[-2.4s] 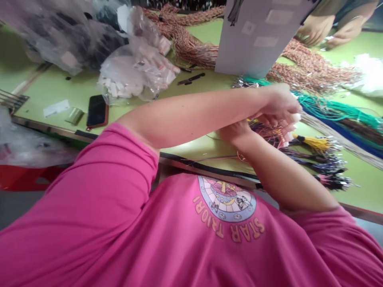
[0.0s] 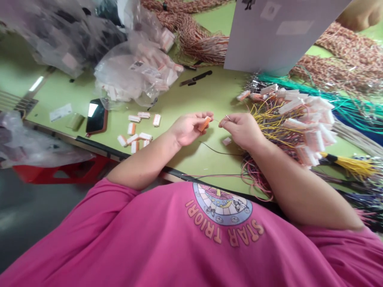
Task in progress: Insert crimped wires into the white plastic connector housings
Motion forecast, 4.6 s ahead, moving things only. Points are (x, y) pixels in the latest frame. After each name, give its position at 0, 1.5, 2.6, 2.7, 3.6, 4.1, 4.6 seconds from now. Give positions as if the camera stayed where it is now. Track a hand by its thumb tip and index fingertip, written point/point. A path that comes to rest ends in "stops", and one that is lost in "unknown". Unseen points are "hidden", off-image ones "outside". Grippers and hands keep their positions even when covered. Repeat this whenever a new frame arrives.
left hand: (208, 120)/(212, 115) (211, 120)/(208, 115) (215, 129)/(212, 120) (216, 130)/(213, 121) (216, 130)/(211, 122) stops
right hand: (222, 124)/(219, 129) (220, 122)/(220, 124) (226, 128)/(223, 133) (225, 129)/(225, 134) (223, 129)/(217, 133) stops

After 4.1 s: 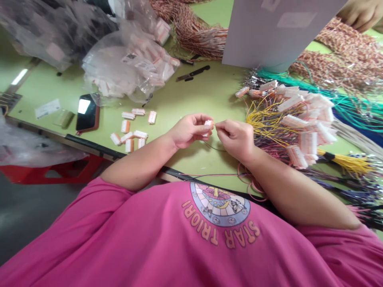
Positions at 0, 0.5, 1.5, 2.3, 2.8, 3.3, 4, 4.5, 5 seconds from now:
white and orange connector housing: (209, 125) (207, 125) (211, 130) (204, 120) (210, 133) (212, 138) (211, 139) (213, 142) (211, 133)
left hand: (215, 129)/(210, 122) (213, 129)/(210, 122) (217, 133)/(216, 126) (205, 126)/(207, 117) (212, 140)/(213, 127) (215, 143)/(216, 131) (214, 146)/(216, 135) (219, 149)/(217, 139) (214, 139)/(215, 129)
right hand: (220, 128)/(213, 132) (220, 128)/(214, 132) (217, 129)/(219, 133) (217, 145)/(213, 147) (217, 151)/(212, 153) (225, 143)/(221, 144) (223, 144)/(222, 148) (219, 144)/(217, 147) (199, 177)/(201, 178)

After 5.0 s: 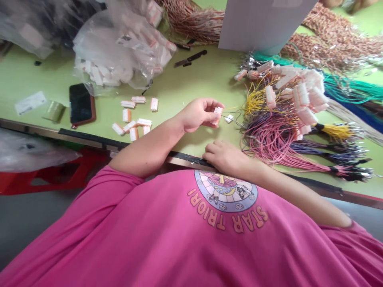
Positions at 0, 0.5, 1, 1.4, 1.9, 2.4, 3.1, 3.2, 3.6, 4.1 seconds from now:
left hand: (222, 118)/(221, 109) (225, 122)/(224, 113) (226, 122)/(224, 113) (227, 126)/(222, 115) (230, 126)/(222, 116) (227, 122)/(221, 113) (220, 122)/(221, 111) (221, 123)/(222, 112) (223, 123)/(222, 114) (223, 125)/(224, 113)
right hand: (209, 158)/(210, 159) (213, 145)/(207, 148) (230, 126)/(225, 130) (226, 125)/(224, 130) (224, 125)/(221, 130) (225, 125)/(222, 129) (202, 158)/(202, 161) (203, 156)/(203, 160) (216, 141)/(211, 142) (226, 132)/(222, 139)

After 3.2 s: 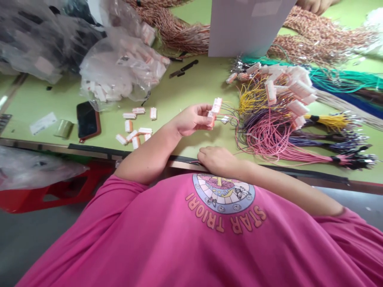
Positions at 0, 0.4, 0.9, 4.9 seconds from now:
right hand: (203, 157)/(203, 161) (212, 141)/(209, 143) (222, 132)/(220, 139) unknown

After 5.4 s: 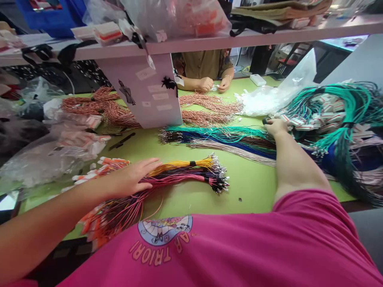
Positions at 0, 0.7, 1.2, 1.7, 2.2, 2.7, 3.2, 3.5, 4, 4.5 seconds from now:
bundle of pink, yellow and purple wires with white connectors: (153, 177) (153, 177) (153, 177) (153, 177) (153, 177) (153, 177) (153, 177) (153, 177) (153, 177) (160, 177)
roll of black tape: (267, 121) (169, 192) (142, 215) (139, 211) (139, 206) (142, 204) (149, 200) (148, 202) (161, 203) (189, 189)
left hand: (150, 183)/(160, 164) (151, 216)/(155, 208) (115, 242)/(125, 230) (111, 258)/(120, 217) (108, 244)/(105, 240) (112, 242)/(107, 244) (114, 225)/(119, 225) (116, 230)/(114, 236) (132, 229)/(135, 226) (153, 199)/(152, 164)
right hand: (258, 111)/(256, 112) (162, 228)/(155, 220) (113, 271)/(115, 258) (111, 261)/(108, 251) (113, 243)/(118, 244) (118, 240)/(123, 242) (127, 233)/(134, 225) (130, 230)/(140, 227) (142, 223)/(142, 213) (175, 195)/(185, 192)

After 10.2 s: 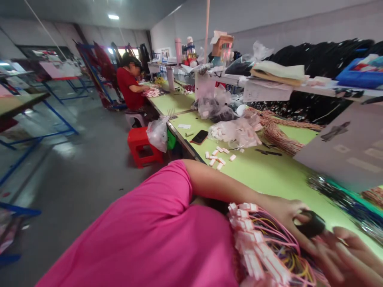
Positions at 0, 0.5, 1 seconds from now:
bundle of pink, yellow and purple wires with white connectors: (281, 243) (290, 240) (280, 229)
left hand: (306, 256)/(315, 236) (301, 245)/(297, 214) (297, 218)/(286, 215)
right hand: (326, 247)/(312, 219) (294, 257)/(284, 249) unknown

